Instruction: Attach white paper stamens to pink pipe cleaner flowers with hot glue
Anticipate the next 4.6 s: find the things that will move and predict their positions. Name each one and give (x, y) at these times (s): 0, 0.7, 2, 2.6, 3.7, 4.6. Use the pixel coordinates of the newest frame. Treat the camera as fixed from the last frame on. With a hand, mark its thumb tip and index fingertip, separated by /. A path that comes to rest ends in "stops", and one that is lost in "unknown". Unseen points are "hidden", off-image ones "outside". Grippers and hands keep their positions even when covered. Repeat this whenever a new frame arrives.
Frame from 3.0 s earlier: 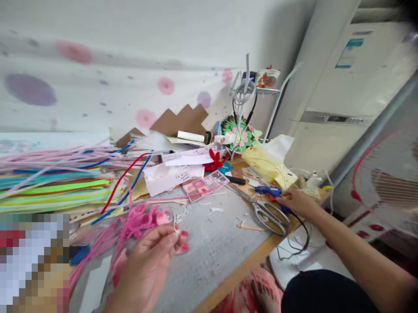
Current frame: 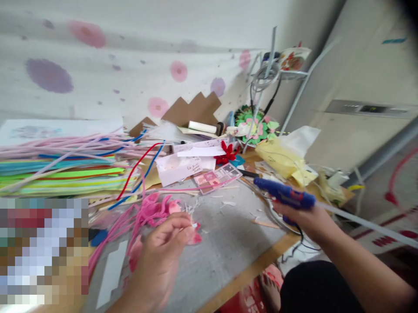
small rolled white paper stamen: (195, 226) (196, 226) (207, 239) (208, 241) (207, 242) (207, 238)
left hand: (194, 226)/(192, 227) (196, 228)/(194, 231) (207, 237)/(208, 247) (205, 234)/(205, 245) (210, 239)/(206, 247) (207, 240)/(206, 242)
right hand: (273, 204)/(277, 201) (287, 185)/(293, 192) (215, 238)/(212, 245) (212, 236)/(213, 242) (213, 242)/(206, 251) (209, 241)/(205, 243)

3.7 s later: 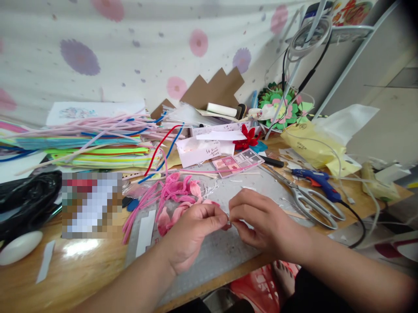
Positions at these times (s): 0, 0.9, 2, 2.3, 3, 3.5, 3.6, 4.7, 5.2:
small rolled white paper stamen: (229, 219) (229, 215) (229, 221) (227, 219) (237, 212) (212, 189) (208, 187) hidden hidden
left hand: (232, 217)/(228, 224) (229, 218)/(227, 219) (229, 220)/(226, 222) (227, 218)/(225, 219) (231, 218)/(227, 223) (250, 269)/(253, 270) (251, 271)/(250, 270) (227, 218)/(238, 209) (232, 221)/(235, 221)
right hand: (236, 220)/(229, 227) (231, 219)/(227, 220) (234, 220)/(230, 224) (232, 218)/(228, 222) (239, 213)/(242, 216) (217, 188)/(217, 193) (213, 185)/(214, 193) (249, 206)/(242, 211) (271, 219)/(281, 235)

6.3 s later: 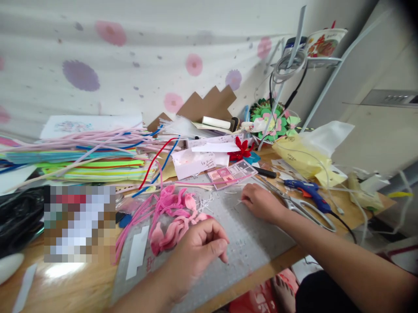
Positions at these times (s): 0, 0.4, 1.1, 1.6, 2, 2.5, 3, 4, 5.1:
short white paper strip: (242, 202) (228, 231) (217, 226) (223, 229) (221, 221) (220, 221) (220, 221) (226, 242) (221, 242)
thin curved white paper strip: hidden hidden hidden (227, 239) (238, 244) (238, 244) (241, 206) stops
left hand: (228, 241)/(226, 247) (231, 244)/(220, 221) (218, 223)/(216, 227) (221, 223)/(218, 230) (218, 219)/(215, 220) (217, 220)/(215, 217) (215, 219)/(214, 216) (225, 245)/(229, 243) (215, 240)/(223, 251)
right hand: (246, 200)/(245, 204) (236, 226)/(241, 233) (241, 204)/(240, 207) (228, 231)/(227, 230) (248, 202)/(242, 206) (244, 242)/(238, 238) (251, 194)/(245, 196) (234, 240)/(239, 250) (221, 243)/(231, 252)

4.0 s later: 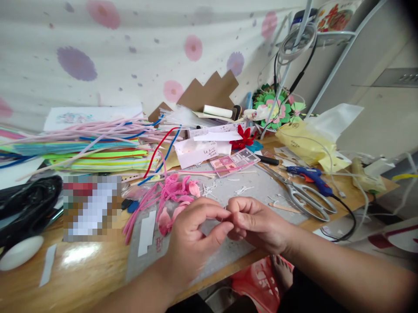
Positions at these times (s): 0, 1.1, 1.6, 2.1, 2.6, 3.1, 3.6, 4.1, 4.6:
short white paper strip: (229, 218) (224, 220) (227, 218) (226, 211) (225, 204) (225, 225) (226, 216) (230, 218) (227, 223)
left hand: (228, 223)/(231, 221) (217, 219)/(226, 228) (220, 217)/(226, 218) (224, 215)/(222, 212) (223, 214)/(221, 213) (233, 224)/(229, 226) (223, 212)/(222, 215) (227, 215)/(225, 219) (226, 217)/(224, 220)
right hand: (236, 217)/(241, 227) (224, 221)/(233, 230) (230, 216)/(238, 228) (234, 225)/(228, 220) (240, 256)/(247, 269) (236, 229)/(225, 228) (248, 225)/(238, 236) (238, 214)/(240, 215) (232, 222)/(231, 232)

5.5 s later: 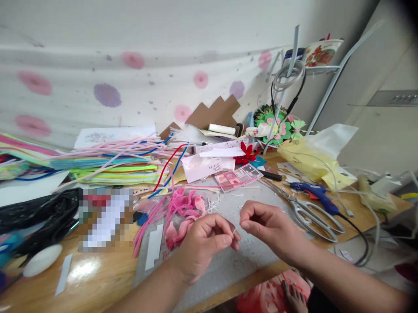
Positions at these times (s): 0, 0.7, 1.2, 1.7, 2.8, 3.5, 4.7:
short white paper strip: (236, 231) (232, 233) (229, 233) (226, 218) (233, 229) (235, 242) (241, 243)
left hand: (233, 239)/(233, 237) (226, 239)/(230, 231) (230, 239)/(226, 240) (220, 213)/(222, 215) (228, 228)/(227, 235) (222, 221)/(219, 229) (225, 227)/(224, 237)
right hand: (238, 220)/(246, 228) (237, 248)/(241, 257) (233, 230)/(233, 238) (256, 193)/(261, 198) (255, 211)/(261, 216) (245, 239)/(245, 245) (248, 232)/(251, 239)

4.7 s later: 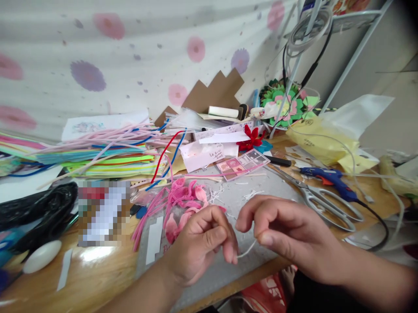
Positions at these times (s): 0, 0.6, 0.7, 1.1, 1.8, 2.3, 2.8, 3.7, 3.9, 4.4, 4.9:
short white paper strip: (247, 250) (253, 248) (251, 245) (245, 243) (241, 235) (238, 229) (239, 234) (236, 233) (232, 227) (231, 223) (235, 229)
left hand: (226, 228)/(226, 239) (249, 253)/(239, 261) (246, 246)/(241, 257) (249, 249)/(240, 252) (243, 238)/(237, 243) (242, 233)/(235, 233) (239, 237)/(234, 241) (242, 241)/(234, 242) (233, 226)/(228, 231) (231, 221)/(227, 228) (233, 230)/(233, 231)
right hand: (256, 239)/(260, 247) (258, 238)/(265, 245) (257, 238)/(263, 245) (250, 240)/(251, 247) (254, 207)/(260, 216) (242, 226)/(246, 233) (245, 223)/(246, 230) (244, 235)/(235, 238) (242, 223)/(239, 230) (236, 227)/(239, 226) (234, 233)/(242, 233)

